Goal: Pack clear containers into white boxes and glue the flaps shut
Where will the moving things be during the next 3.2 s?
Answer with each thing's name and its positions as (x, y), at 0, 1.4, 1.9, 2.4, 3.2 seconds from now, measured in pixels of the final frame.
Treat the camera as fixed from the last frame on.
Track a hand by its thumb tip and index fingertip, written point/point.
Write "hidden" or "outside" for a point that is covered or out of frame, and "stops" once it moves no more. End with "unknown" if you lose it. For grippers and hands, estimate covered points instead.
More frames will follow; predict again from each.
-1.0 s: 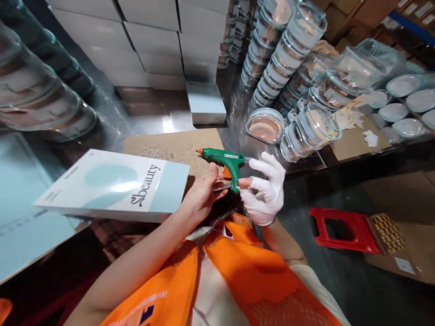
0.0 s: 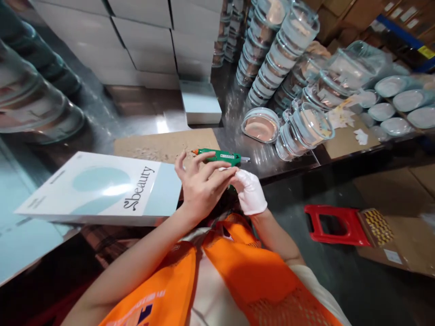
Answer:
left hand: (234, 175)/(237, 173) (238, 203)/(246, 200) unknown

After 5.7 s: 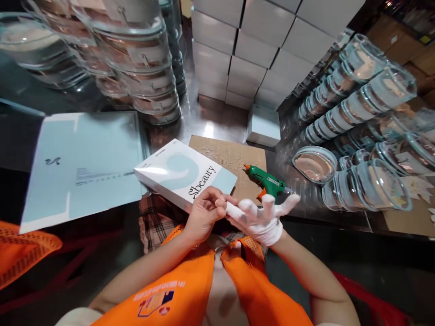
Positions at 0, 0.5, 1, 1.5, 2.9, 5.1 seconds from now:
white and pale blue beauty box: (185, 176) (185, 176) (185, 176) (185, 176) (221, 181) hidden
clear oval lidded container: (315, 165) (315, 165) (315, 165) (315, 165) (315, 165) (316, 153)
left hand: (226, 211)/(220, 202) (219, 197)/(229, 191) (222, 199)/(229, 195) (220, 197)/(227, 190) (190, 179)/(206, 172) unknown
right hand: (222, 218)/(219, 210) (227, 204)/(219, 196) (224, 211)/(217, 200) (223, 214)/(216, 204) (246, 199)/(254, 160) (323, 154)/(341, 142)

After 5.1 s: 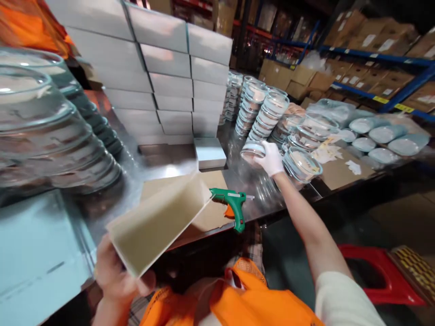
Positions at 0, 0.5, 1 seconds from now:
white and pale blue beauty box: hidden (196, 212) (182, 209)
clear oval lidded container: (254, 154) (240, 142) (176, 210)
right hand: (255, 154)/(262, 141) (271, 135)/(259, 129) (225, 205)/(226, 178)

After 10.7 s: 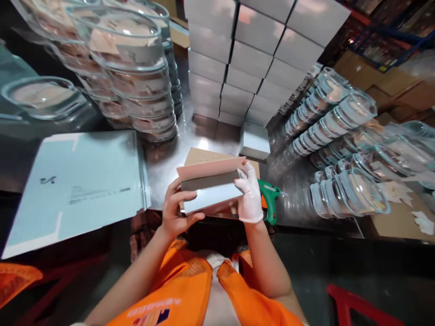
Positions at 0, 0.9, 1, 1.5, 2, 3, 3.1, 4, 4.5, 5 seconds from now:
white and pale blue beauty box: (212, 188) (222, 225) (222, 224) (216, 227) (219, 230) (219, 207) (220, 213) (237, 133) (236, 129) (232, 131)
white and pale blue beauty box: (78, 186) (78, 186) (78, 186) (78, 186) (78, 186) (78, 186) (78, 186) (78, 186) (78, 186) (92, 178)
left hand: (207, 211)/(192, 194) (211, 230)/(209, 224) (210, 229)/(209, 224) (215, 230)/(211, 221) (203, 215)/(199, 216) (183, 189)/(189, 175) (188, 189)/(189, 176) (236, 145)/(240, 137) (235, 143)/(239, 135) (79, 170)/(44, 183)
right hand: (236, 176)/(239, 158) (234, 238)/(240, 213) (234, 235)/(237, 212) (229, 229)/(228, 212) (237, 217)/(238, 214) (237, 221)/(229, 225) (242, 221)/(232, 223) (259, 147)/(266, 137) (261, 146)/(262, 135) (255, 213)/(254, 198)

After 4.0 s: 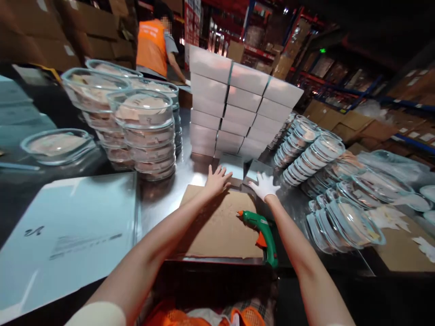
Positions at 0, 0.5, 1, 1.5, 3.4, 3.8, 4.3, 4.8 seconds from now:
green hot glue gun: (260, 225) (260, 225) (260, 225) (260, 225) (260, 225) (260, 225) (273, 222) (250, 281)
white and pale blue beauty box: (71, 234) (71, 234) (79, 228) (17, 278) (213, 270) (202, 273) (198, 270) (216, 257)
left hand: (229, 182)/(233, 174) (228, 179)/(231, 171) (69, 221)/(23, 240) (34, 242)/outside (189, 299)/(185, 267) (191, 297)/(186, 285) (189, 271)/(188, 263) (213, 267)/(210, 256)
right hand: (251, 182)/(255, 172) (252, 181)/(252, 171) (252, 256)/(249, 238) (232, 260)/(229, 254) (236, 271)/(235, 259) (265, 248)/(269, 242) (268, 244)/(275, 242) (240, 289)/(244, 287)

